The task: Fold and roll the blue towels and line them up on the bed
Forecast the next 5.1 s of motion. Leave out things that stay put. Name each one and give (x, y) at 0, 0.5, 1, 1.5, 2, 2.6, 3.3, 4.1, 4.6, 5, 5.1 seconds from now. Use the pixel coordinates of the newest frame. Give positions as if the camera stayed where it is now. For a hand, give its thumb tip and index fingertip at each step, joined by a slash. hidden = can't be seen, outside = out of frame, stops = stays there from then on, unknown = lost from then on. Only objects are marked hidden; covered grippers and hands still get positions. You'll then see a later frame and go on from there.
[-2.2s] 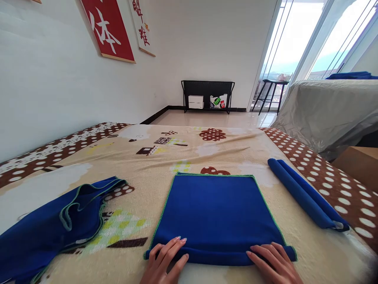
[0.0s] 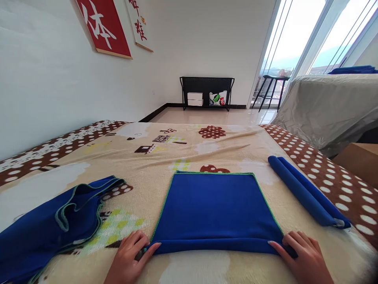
blue towel with green trim: (216, 212) (217, 212) (217, 213) (217, 211) (217, 211) (217, 212) (216, 212) (217, 211) (217, 209) (218, 222) (217, 221)
left hand: (156, 244)/(149, 248) (188, 241)/(191, 235) (209, 256)/(220, 246) (172, 249)/(177, 228) (206, 245)/(209, 224) (154, 248)/(160, 232) (152, 248)/(152, 247) (151, 254)/(159, 242) (150, 245)/(158, 237) (139, 267)/(151, 258) unknown
right hand: (273, 245)/(284, 247) (244, 249)/(233, 241) (237, 255)/(222, 244) (255, 257)/(255, 231) (232, 247)/(230, 223) (284, 252)/(281, 230) (284, 247)/(287, 243) (291, 260)/(280, 243) (284, 246)/(281, 236) (296, 260)/(290, 247) (292, 255)/(289, 244)

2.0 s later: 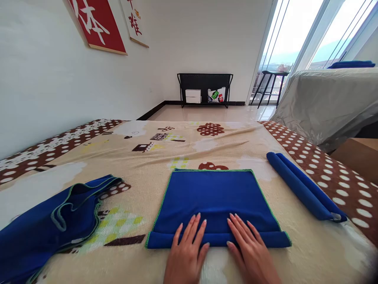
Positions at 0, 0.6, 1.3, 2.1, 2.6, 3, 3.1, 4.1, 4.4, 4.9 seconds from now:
blue towel with green trim: (215, 208) (215, 209) (214, 209) (215, 208) (215, 206) (216, 219) (215, 217) (215, 216) stops
left hand: (204, 242)/(207, 221) (152, 246)/(157, 231) (150, 246)/(150, 245) (149, 252)/(157, 240) (148, 243)/(156, 235) (138, 264)/(149, 255) unknown
right hand: (230, 243)/(228, 220) (281, 247)/(278, 226) (281, 242)/(284, 237) (287, 254)/(278, 238) (281, 241)/(279, 231) (292, 254)/(287, 241) (289, 250)/(286, 238) (238, 244)/(234, 226) (236, 237)/(237, 216) (228, 238)/(221, 221)

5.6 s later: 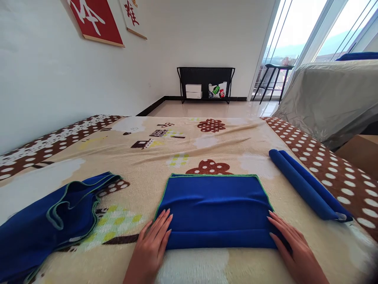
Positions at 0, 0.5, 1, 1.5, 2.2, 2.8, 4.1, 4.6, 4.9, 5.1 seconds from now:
blue towel with green trim: (216, 212) (216, 212) (216, 211) (216, 223) stops
left hand: (168, 232)/(174, 215) (147, 251)/(159, 235) (145, 245)/(153, 234) (140, 257)/(145, 243) (215, 254)/(224, 239) (177, 245)/(183, 230) (172, 258)/(173, 245) (182, 249)/(194, 234) (204, 245)/(214, 230) (187, 241)/(193, 223)
right hand: (273, 239)/(269, 220) (287, 250)/(279, 231) (284, 243)/(280, 228) (295, 257)/(288, 243) (239, 258)/(224, 241) (254, 249)/(252, 228) (267, 249)/(269, 236) (261, 245)/(249, 230) (233, 247)/(224, 232) (244, 241)/(241, 222)

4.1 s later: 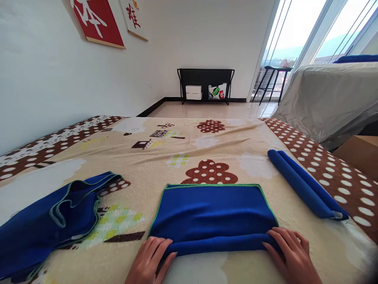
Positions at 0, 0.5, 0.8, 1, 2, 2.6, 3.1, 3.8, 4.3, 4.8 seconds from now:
left hand: (172, 255)/(174, 242) (182, 246)/(194, 232) (203, 243)/(213, 228) (187, 239)/(192, 221) (197, 230)/(195, 209) (152, 254)/(162, 240) (151, 243)/(159, 228) (145, 248)/(146, 236) (170, 254)/(182, 238) (210, 244)/(217, 225)
right hand: (265, 247)/(267, 234) (259, 242)/(248, 228) (232, 244)/(223, 230) (242, 239)/(239, 220) (242, 228)/(244, 208) (282, 250)/(273, 233) (280, 239)/(272, 225) (284, 243)/(278, 232) (272, 249)/(262, 232) (234, 243)/(228, 224)

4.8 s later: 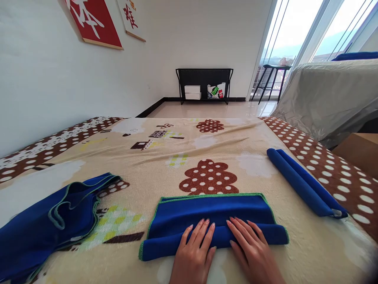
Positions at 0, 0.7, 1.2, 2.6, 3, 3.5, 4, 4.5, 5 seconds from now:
blue towel with green trim: (213, 225) (212, 224) (212, 224) (212, 227) (212, 225) (213, 226) (213, 223) (212, 224) (212, 232)
left hand: (209, 244)/(216, 225) (161, 242)/(161, 221) (146, 260)/(157, 244) (205, 241)/(213, 225) (215, 240)/(217, 220) (214, 239)/(218, 221) (172, 236)/(173, 217) (147, 254)/(159, 236) (142, 259)/(153, 241)
right hand: (233, 242)/(227, 224) (258, 238)/(260, 216) (279, 249)/(270, 233) (244, 236)/(234, 222) (245, 233)/(239, 219) (224, 241)/(220, 220) (257, 234)/(260, 212) (277, 241)/(268, 224) (279, 245)/(272, 231)

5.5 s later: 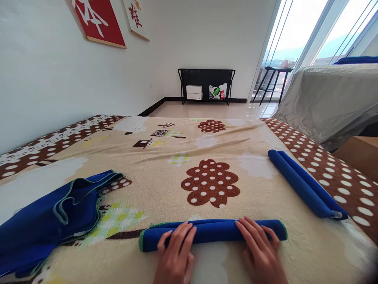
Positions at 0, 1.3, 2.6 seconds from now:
left hand: (186, 244)/(196, 228) (182, 242)/(182, 224) (180, 242)/(179, 225)
right hand: (252, 243)/(238, 224) (241, 241)/(242, 219) (244, 243)/(243, 224)

